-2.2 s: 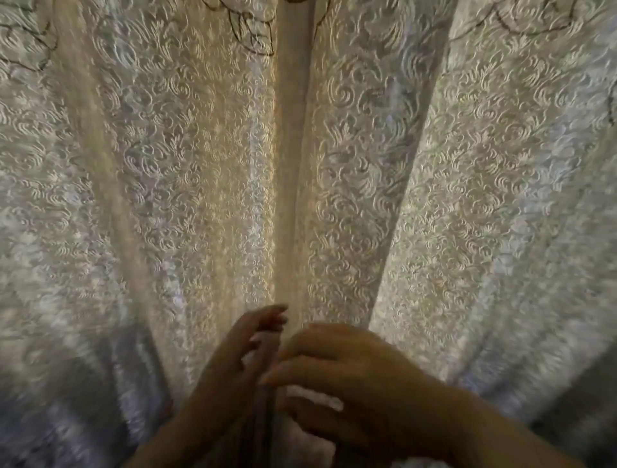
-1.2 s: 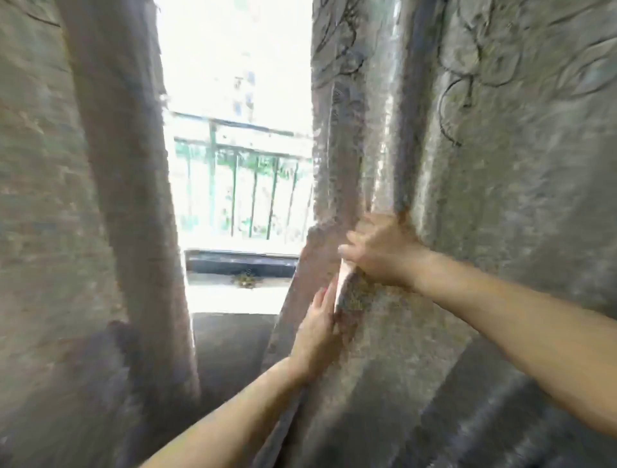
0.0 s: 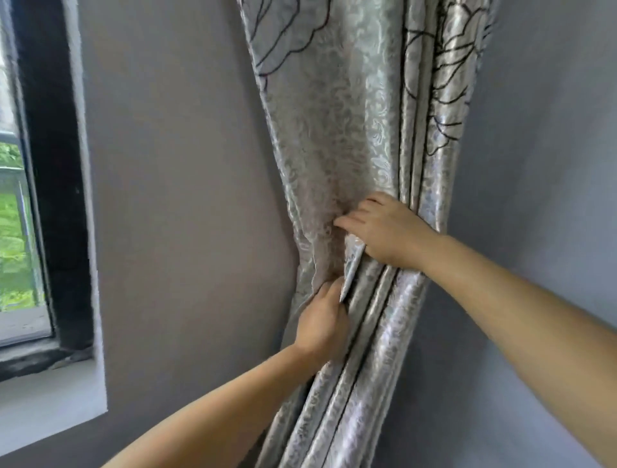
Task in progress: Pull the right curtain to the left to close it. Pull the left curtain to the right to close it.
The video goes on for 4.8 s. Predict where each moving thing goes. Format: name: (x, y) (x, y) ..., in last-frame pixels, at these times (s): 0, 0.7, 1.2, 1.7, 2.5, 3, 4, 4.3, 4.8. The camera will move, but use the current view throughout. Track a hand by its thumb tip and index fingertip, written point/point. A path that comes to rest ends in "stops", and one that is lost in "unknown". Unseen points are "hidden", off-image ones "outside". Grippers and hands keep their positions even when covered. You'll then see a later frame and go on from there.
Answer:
silver floral curtain: (366, 222) (388, 261) outside stops
left hand: (337, 302)/(345, 273) (369, 311)/(363, 292) outside unknown
right hand: (370, 229)/(342, 220) (391, 274)/(365, 235) outside outside unknown

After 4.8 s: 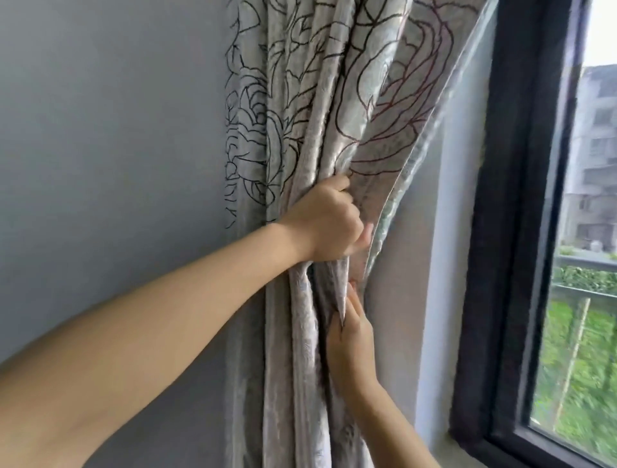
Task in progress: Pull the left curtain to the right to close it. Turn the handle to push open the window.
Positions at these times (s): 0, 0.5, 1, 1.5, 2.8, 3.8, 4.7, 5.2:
silver floral curtain: (313, 212) (248, 195) (210, 212) (255, 267) outside hidden hidden hidden
black-framed window sash with handle: (574, 222) (574, 222) (574, 222) (574, 222) (574, 222) (574, 222) outside outside
left hand: (367, 222)/(337, 228) (282, 206)/(266, 214) (244, 212)/(228, 219) (272, 273)/(275, 274) unknown
right hand: (343, 310)/(332, 264) (272, 273)/(274, 242) (239, 271)/(238, 242) (252, 331)/(273, 302) unknown

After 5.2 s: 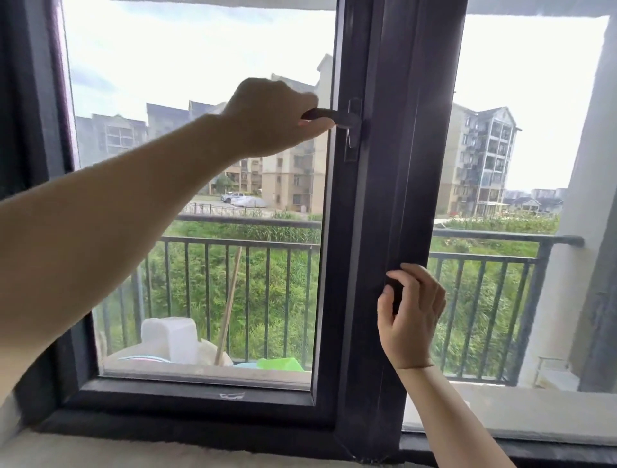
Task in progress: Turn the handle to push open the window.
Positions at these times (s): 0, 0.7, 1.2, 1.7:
black-framed window sash with handle: (202, 193) (238, 193) (221, 200) (204, 200)
left hand: (330, 112)/(301, 113) (254, 260)/(261, 226) (263, 242)/(267, 214) (259, 227)/(263, 204)
right hand: (392, 284)/(392, 274) (279, 279)/(293, 245) (279, 249)/(290, 227) (267, 233)/(273, 217)

